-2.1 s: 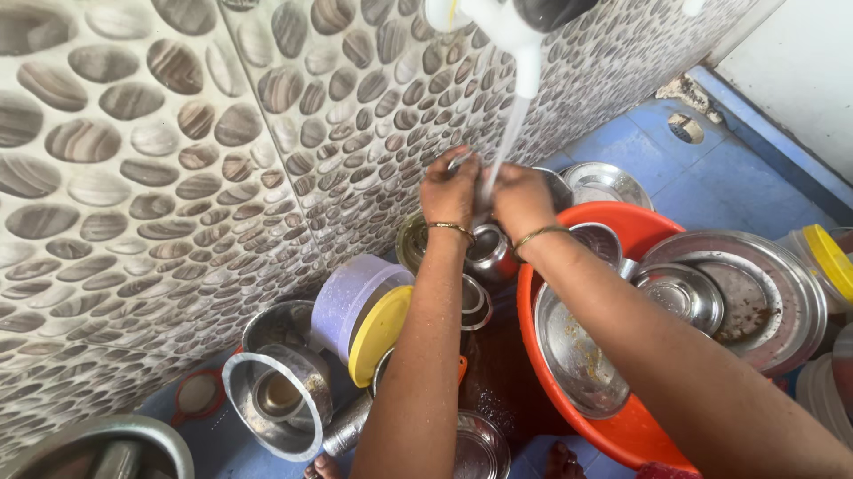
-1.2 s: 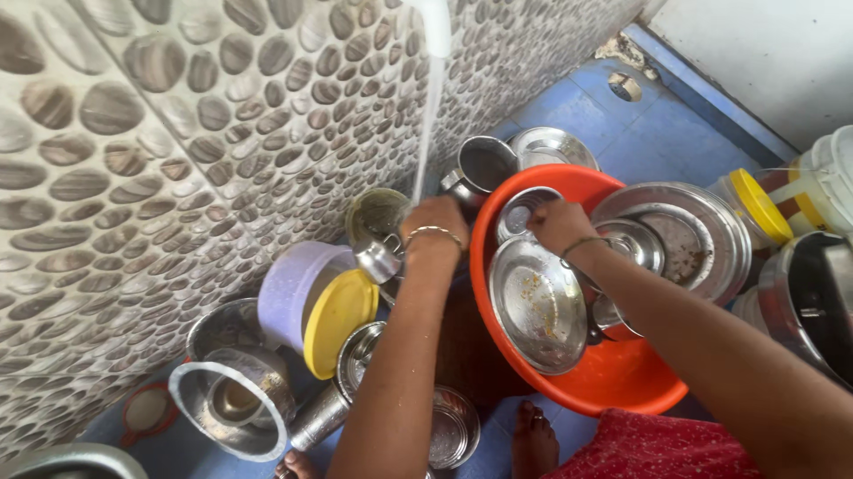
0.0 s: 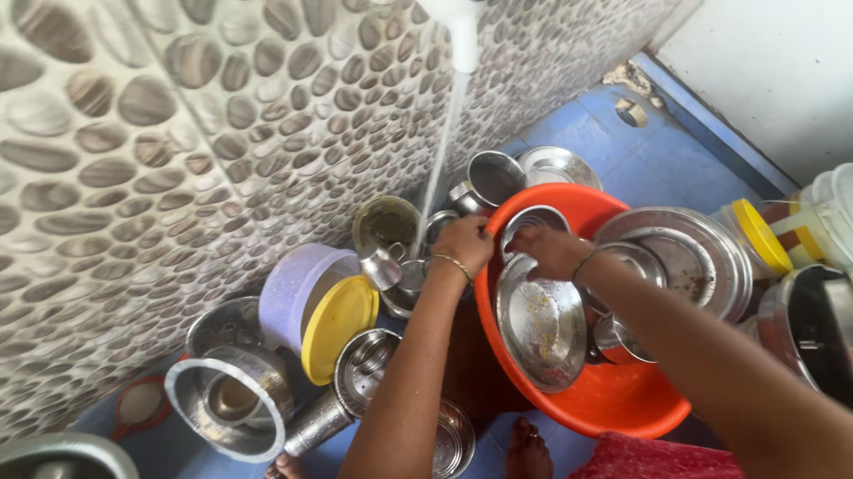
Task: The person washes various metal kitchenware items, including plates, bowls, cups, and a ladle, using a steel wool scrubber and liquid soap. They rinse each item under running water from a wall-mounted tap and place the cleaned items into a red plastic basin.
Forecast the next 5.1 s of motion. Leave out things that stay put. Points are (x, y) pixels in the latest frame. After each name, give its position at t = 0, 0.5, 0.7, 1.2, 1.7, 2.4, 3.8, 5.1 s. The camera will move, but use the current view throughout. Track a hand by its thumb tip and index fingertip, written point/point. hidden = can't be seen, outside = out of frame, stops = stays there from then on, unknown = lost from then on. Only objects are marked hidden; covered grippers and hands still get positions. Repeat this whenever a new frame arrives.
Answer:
steel plate with food specks: (541, 322) (546, 318) (542, 303) (535, 274) (430, 216) (413, 240) (454, 216) (512, 174)
left hand: (489, 233)/(485, 221) (491, 244)/(483, 231) (498, 245)/(486, 229) (517, 261)/(499, 221) (379, 193)/(392, 203) (352, 217)/(365, 220) (389, 226)/(401, 245) (411, 194)/(413, 186)
right hand: (526, 281)/(503, 247) (530, 276)/(523, 258) (533, 261)/(530, 239) (537, 237)/(531, 230) (390, 210)/(399, 173) (384, 215)/(413, 172) (501, 186)/(511, 193) (590, 169)/(584, 169)

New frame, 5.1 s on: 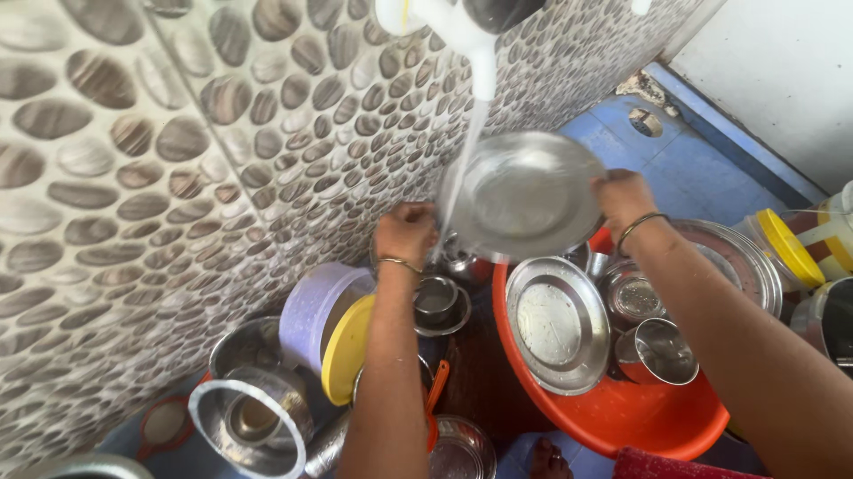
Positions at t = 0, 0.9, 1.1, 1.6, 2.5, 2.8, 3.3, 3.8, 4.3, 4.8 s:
steel plate with food specks: (522, 196) (582, 181) (574, 179) (569, 183) (583, 190) stops
shallow steel plate: (557, 325) (557, 325) (557, 325) (557, 325) (557, 325) (536, 343) (556, 363) (559, 288) (473, 251) (489, 280)
left hand: (425, 218)/(426, 210) (541, 204)/(555, 184) (577, 191)/(582, 176) (596, 200)/(579, 182) (534, 266)/(505, 247) (489, 306)/(469, 274) (482, 309)/(466, 279) (474, 272)/(458, 260) (379, 220)/(407, 213) (414, 241)/(409, 246)
right hand: (599, 190)/(594, 190) (609, 190)/(608, 184) (583, 208)/(595, 207) (586, 203)/(600, 200) (557, 287)/(583, 255) (540, 312)/(570, 273) (559, 375)/(575, 350) (608, 330)/(620, 326) (540, 254)/(538, 260) (457, 256)/(495, 220)

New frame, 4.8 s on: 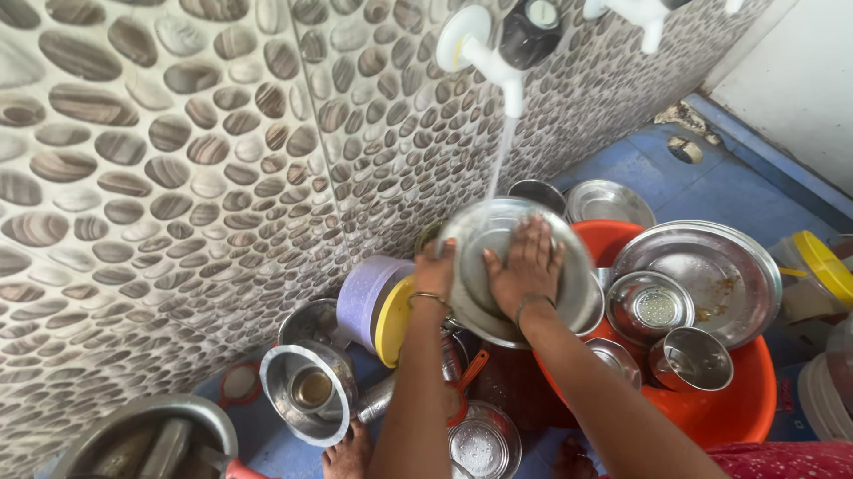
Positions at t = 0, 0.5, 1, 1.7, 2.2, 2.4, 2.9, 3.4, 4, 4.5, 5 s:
shallow steel plate: (517, 271) (476, 248) (507, 264) (494, 234) (546, 205) (565, 200) (598, 189) (608, 207) stops
steel plate with orange residue: (697, 279) (697, 279) (697, 279) (697, 279) (697, 279) (697, 279) (697, 279) (687, 276) (681, 278) (667, 283) (667, 283)
left hand: (453, 239)/(448, 244) (403, 227)/(408, 237) (422, 242)/(434, 258) (443, 245)/(432, 258) (478, 231)/(464, 213) (483, 220)/(479, 210) (492, 221)/(492, 215) (492, 227)/(495, 221) (486, 231)/(481, 218) (483, 227)/(480, 214) (483, 227)/(474, 215)
right hand: (490, 249)/(525, 221) (480, 320)/(460, 294) (447, 265)/(449, 229) (545, 210)/(552, 197) (603, 189)/(613, 184) (617, 215)/(614, 211) (631, 209)/(623, 200) (691, 212)/(708, 211) (678, 223)/(683, 224) (537, 39)/outside (517, 59)/outside

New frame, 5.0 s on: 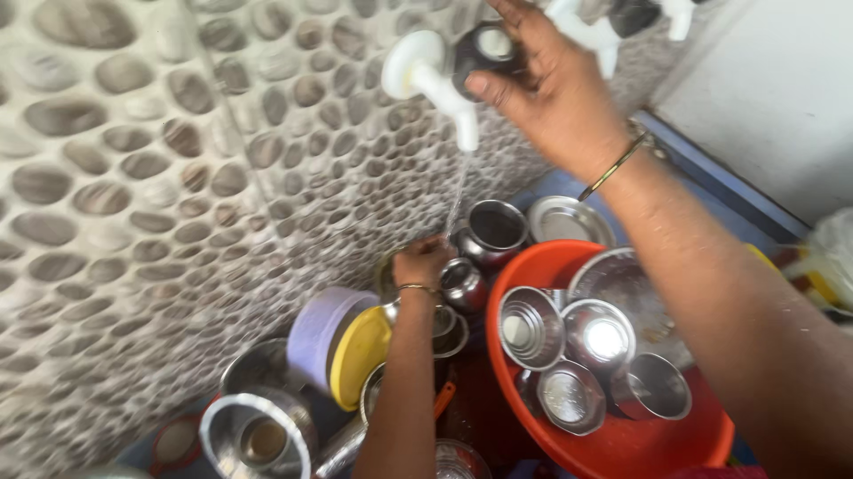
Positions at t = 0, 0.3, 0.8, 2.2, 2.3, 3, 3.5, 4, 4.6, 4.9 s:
steel plate with orange residue: (629, 299) (629, 299) (629, 299) (495, 240) (472, 251) (457, 270) (455, 282) (457, 283) stops
left hand: (448, 250)/(438, 238) (440, 249)/(434, 236) (441, 251)/(435, 236) (417, 224)/(415, 240) (398, 228)/(409, 235) (392, 250)/(396, 256) (388, 257)/(392, 263) (386, 253)/(390, 256) (375, 242)/(381, 261) (387, 241)/(387, 247)
right hand: (471, 88)/(487, 14) (607, 216)/(614, 193) (695, 308)/(707, 303) (584, 244)/(577, 242) (547, 252)/(541, 251) (455, 321)/(459, 298) (473, 334)/(458, 321) (510, 262)/(502, 260) (511, 303)/(518, 299) (517, 302)/(517, 301)

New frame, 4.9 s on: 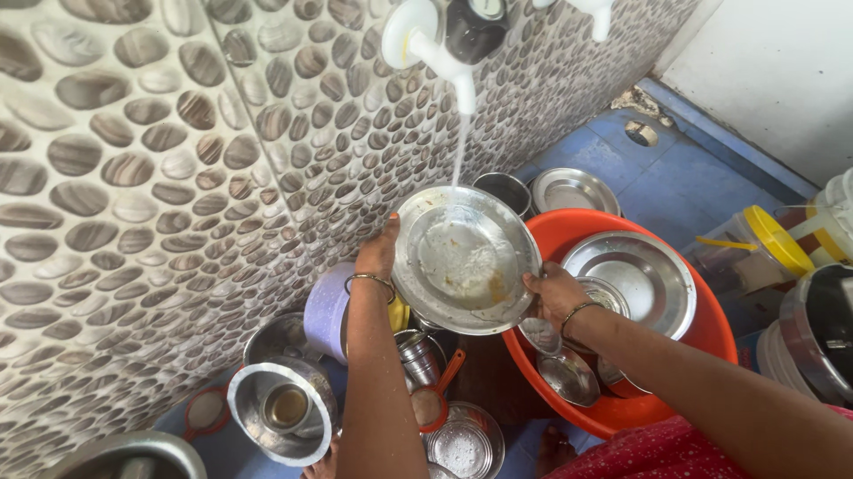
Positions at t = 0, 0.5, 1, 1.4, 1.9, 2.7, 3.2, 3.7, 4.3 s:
steel plate with orange residue: (464, 261) (470, 229) (481, 220) (482, 218) (477, 227) (597, 183) (593, 204) (593, 197) (593, 197)
plain steel plate: (629, 283) (629, 283) (629, 283) (629, 283) (629, 283) (629, 283) (629, 283) (623, 271) (639, 246)
left hand: (393, 217)/(393, 224) (393, 207)/(399, 219) (404, 207)/(416, 219) (410, 210)/(411, 219) (398, 215)/(402, 228) (460, 198)/(462, 190) (452, 216)/(450, 209) (449, 225)/(444, 218) (461, 224)/(457, 211)
right hand: (522, 271)/(523, 271) (541, 306)/(532, 320) (537, 435)/(540, 419) (517, 403)/(531, 400) (536, 245)/(528, 247) (634, 209)/(623, 212) (625, 216)/(632, 228) (615, 263)/(619, 235) (628, 217)/(640, 204)

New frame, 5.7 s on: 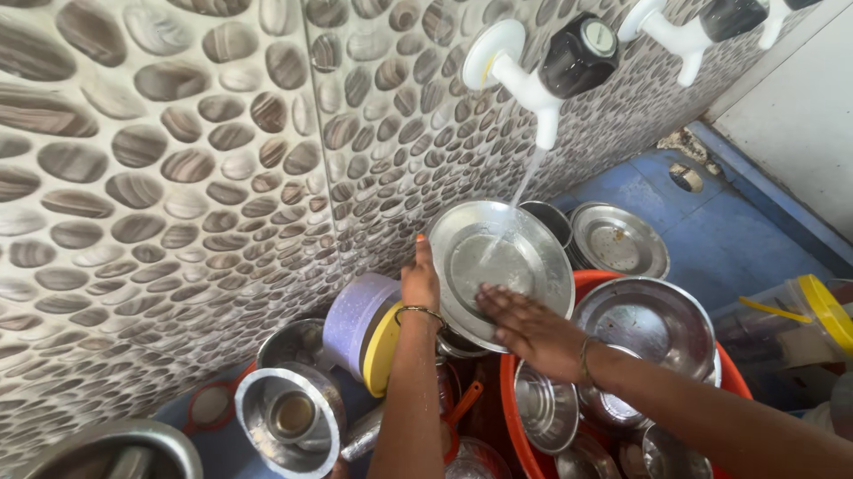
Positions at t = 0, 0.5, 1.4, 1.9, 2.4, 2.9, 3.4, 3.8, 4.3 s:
plain steel plate: (500, 274) (528, 277) (538, 266) (579, 244) (618, 217) (628, 252) (624, 241) stops
shiny steel plate: (642, 330) (642, 330) (642, 330) (642, 330) (642, 330) (642, 330) (665, 335) (646, 244) (496, 290)
left hand: (418, 240)/(434, 263) (463, 244)/(467, 250) (472, 272)/(458, 285) (493, 253)/(489, 238) (507, 228)/(509, 221) (502, 245)/(502, 240) (511, 249)/(505, 237) (502, 241)/(500, 245) (447, 246)/(435, 252)
right hand: (493, 328)/(480, 292) (512, 229)/(523, 198) (597, 243)/(606, 231) (649, 233)/(657, 229) (654, 264)/(652, 260) (680, 242)/(667, 247) (661, 296)/(662, 285) (684, 212)/(692, 207) (511, 296)/(549, 266)

